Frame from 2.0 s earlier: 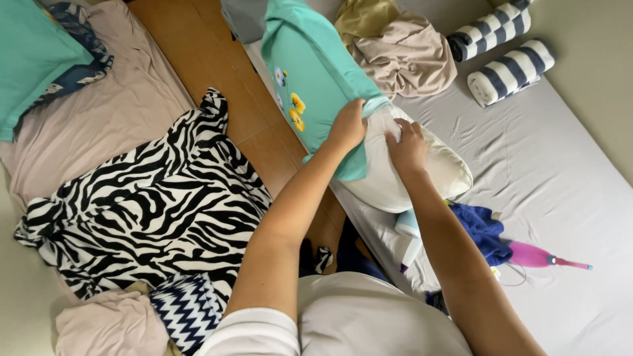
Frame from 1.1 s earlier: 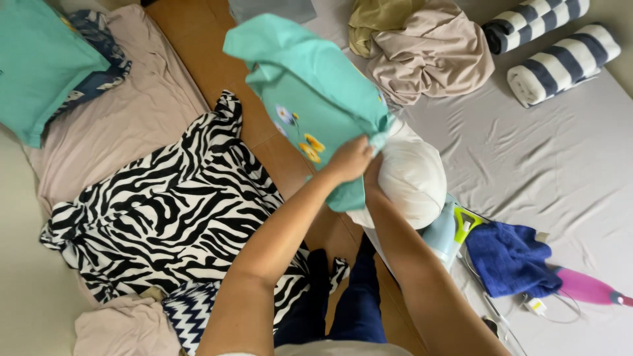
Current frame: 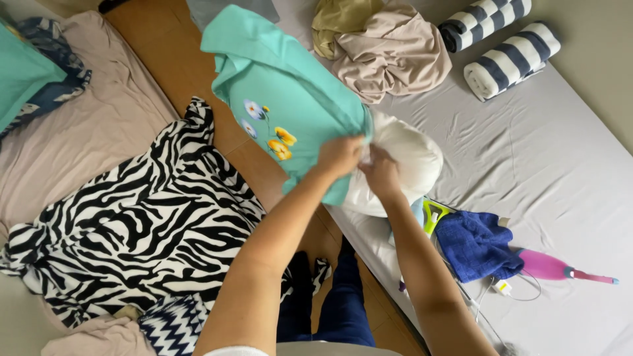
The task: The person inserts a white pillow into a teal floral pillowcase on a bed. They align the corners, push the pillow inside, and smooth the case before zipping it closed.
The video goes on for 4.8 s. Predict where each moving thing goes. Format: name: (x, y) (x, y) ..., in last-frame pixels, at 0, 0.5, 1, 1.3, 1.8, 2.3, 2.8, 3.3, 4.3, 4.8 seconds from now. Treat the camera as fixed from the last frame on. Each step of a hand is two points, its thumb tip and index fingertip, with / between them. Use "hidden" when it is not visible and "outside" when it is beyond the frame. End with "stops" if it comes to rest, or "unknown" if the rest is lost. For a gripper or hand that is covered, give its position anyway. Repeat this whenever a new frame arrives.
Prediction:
teal floral pillowcase: (292, 102) (286, 90) (292, 94) (289, 96) (284, 96) (291, 92) (281, 119) (294, 116) (283, 108) (232, 114)
white pillow: (388, 160) (383, 154) (376, 152) (376, 154) (375, 152) (381, 152) (375, 179) (378, 174) (378, 162) (354, 174)
left hand: (360, 147)/(365, 138) (339, 143)/(329, 115) (316, 159)/(309, 150) (319, 153)/(313, 151) (315, 180)/(300, 171) (313, 146)/(304, 139) (350, 135)/(346, 119) (296, 97)/(292, 79) (329, 119)/(329, 125) (321, 101)/(319, 102)
right hand: (359, 163)/(372, 141) (377, 140)/(392, 119) (389, 137)/(393, 123) (369, 180)/(384, 162) (363, 192)/(375, 175) (432, 182)/(425, 183) (387, 200)/(398, 185) (340, 176)/(359, 148) (368, 156)/(363, 145) (336, 145)/(337, 136)

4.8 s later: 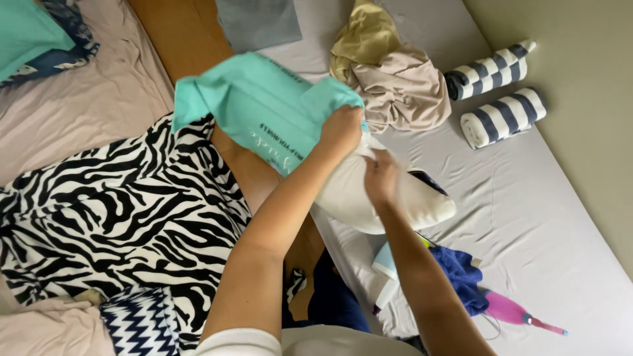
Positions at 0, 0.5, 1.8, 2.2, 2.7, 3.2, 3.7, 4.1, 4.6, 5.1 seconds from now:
teal floral pillowcase: (272, 111) (278, 123) (292, 110) (297, 110) (298, 124) (304, 134) (340, 137) (361, 132) (363, 129) (358, 130)
white pillow: (381, 188) (371, 189) (378, 177) (388, 178) (395, 176) (419, 193) (428, 224) (437, 209) (439, 200) (430, 199)
left hand: (361, 114)/(358, 115) (362, 128)/(362, 132) (334, 156)/(326, 156) (339, 156)/(338, 154) (345, 160)/(344, 156) (376, 157)/(376, 151) (419, 173)/(416, 170) (396, 197)/(395, 181) (385, 195)/(383, 190) (363, 214)/(358, 205)
right hand: (368, 158)/(369, 150) (346, 154)/(347, 147) (362, 150)/(358, 142) (370, 135)/(365, 145) (414, 174)/(420, 165) (471, 212)/(474, 204) (465, 237)/(473, 238) (404, 241)/(421, 231) (385, 225)/(403, 207) (355, 228)/(385, 201)

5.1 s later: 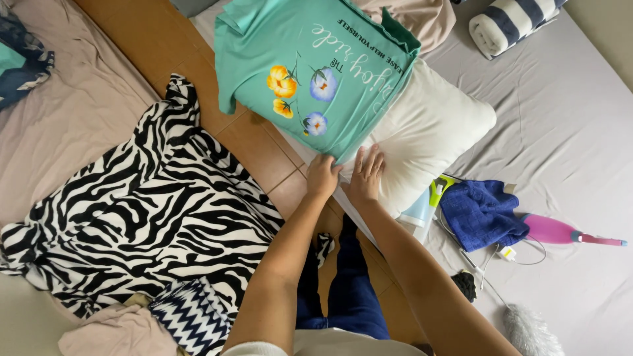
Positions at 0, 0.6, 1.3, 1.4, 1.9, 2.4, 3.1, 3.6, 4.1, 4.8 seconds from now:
teal floral pillowcase: (316, 74) (273, 62) (266, 58) (272, 68) (265, 76) (269, 79) (266, 63) (265, 59) (251, 47) (262, 20)
white pillow: (413, 133) (396, 149) (393, 146) (396, 147) (397, 157) (392, 150) (392, 138) (387, 136) (366, 149) (356, 118)
left hand: (343, 167)/(336, 159) (357, 111)/(358, 113) (368, 91)/(361, 89) (357, 115)/(346, 107) (339, 124)/(340, 120) (340, 112)/(334, 107) (340, 131)/(328, 106) (322, 118)/(317, 109) (319, 90)/(310, 79) (330, 104)/(327, 100)
right hand: (341, 182)/(364, 147) (354, 156)/(385, 116) (357, 130)/(374, 99) (358, 133)/(374, 101) (367, 143)/(372, 124) (358, 174)/(392, 126) (380, 123)/(388, 109) (343, 149)/(377, 103) (355, 108)/(366, 103) (331, 99)/(331, 95)

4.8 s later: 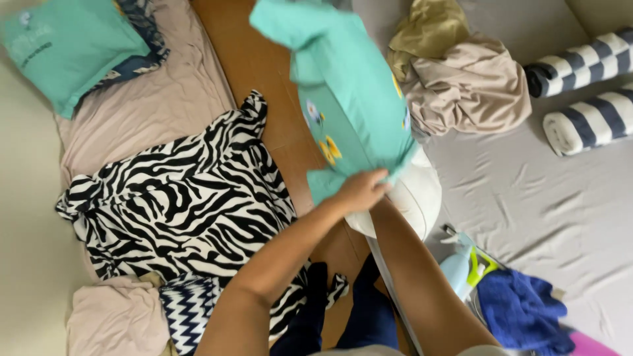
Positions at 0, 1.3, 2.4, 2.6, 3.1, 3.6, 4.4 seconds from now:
teal floral pillowcase: (348, 99) (331, 89) (335, 93) (332, 95) (331, 101) (326, 98) (339, 103)
white pillow: (405, 196) (401, 193) (407, 197) (402, 199) (400, 202) (393, 198) (377, 216)
left hand: (389, 182)/(385, 176) (351, 172)/(351, 159) (365, 172)/(358, 159) (359, 167)/(358, 162) (374, 178)/(368, 159) (365, 178)/(361, 169) (379, 160)/(373, 150)
right hand: (383, 169)/(384, 166) (384, 174)/(393, 154) (398, 179)/(411, 158) (389, 181)/(408, 163) (370, 196)/(403, 166) (390, 206)/(426, 177) (385, 193)/(394, 195)

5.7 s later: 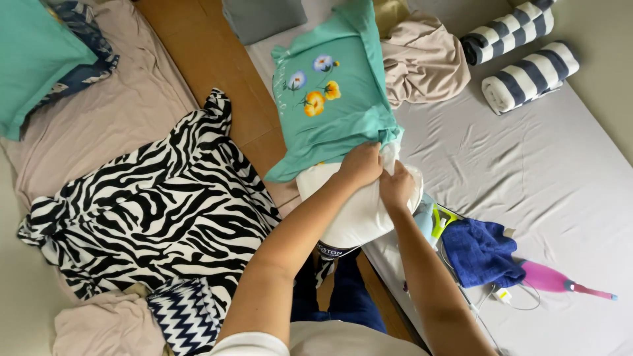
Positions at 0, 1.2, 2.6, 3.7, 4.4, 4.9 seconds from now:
teal floral pillowcase: (331, 94) (347, 100) (350, 79) (379, 79) (341, 107) (339, 74)
white pillow: (356, 198) (378, 193) (397, 181) (402, 191) (410, 192) (418, 177)
left hand: (381, 156)/(379, 150) (337, 167)/(338, 155) (344, 147)/(342, 127) (400, 130)/(398, 131) (396, 171)/(396, 171) (399, 123)/(398, 122)
right hand: (384, 163)/(389, 165) (336, 208)/(358, 199) (394, 160)/(407, 152) (388, 171)/(417, 163) (347, 140)/(358, 131) (420, 167)/(438, 153)

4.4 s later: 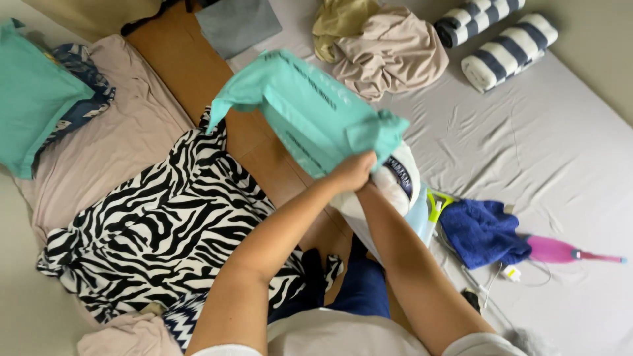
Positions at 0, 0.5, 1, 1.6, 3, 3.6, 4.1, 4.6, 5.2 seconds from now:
teal floral pillowcase: (312, 114) (303, 84) (327, 84) (320, 88) (330, 90) (324, 99) (325, 118) (316, 118) (312, 115)
white pillow: (388, 183) (389, 165) (399, 163) (396, 165) (397, 165) (399, 170) (405, 185) (404, 188) (397, 185)
left hand: (371, 164)/(371, 165) (365, 120)/(364, 119) (400, 125)/(403, 124) (394, 124)/(390, 118) (380, 78)/(379, 74) (388, 136)/(385, 126) (400, 163)/(398, 160) (380, 168)/(382, 152) (378, 165)/(377, 147)
right hand: (323, 143)/(331, 134) (386, 155)/(401, 140) (402, 169)/(423, 153) (400, 179)/(417, 162) (396, 159)/(414, 141) (392, 168)/(408, 147) (391, 172)/(392, 166) (399, 165)/(411, 152) (371, 196)/(385, 168)

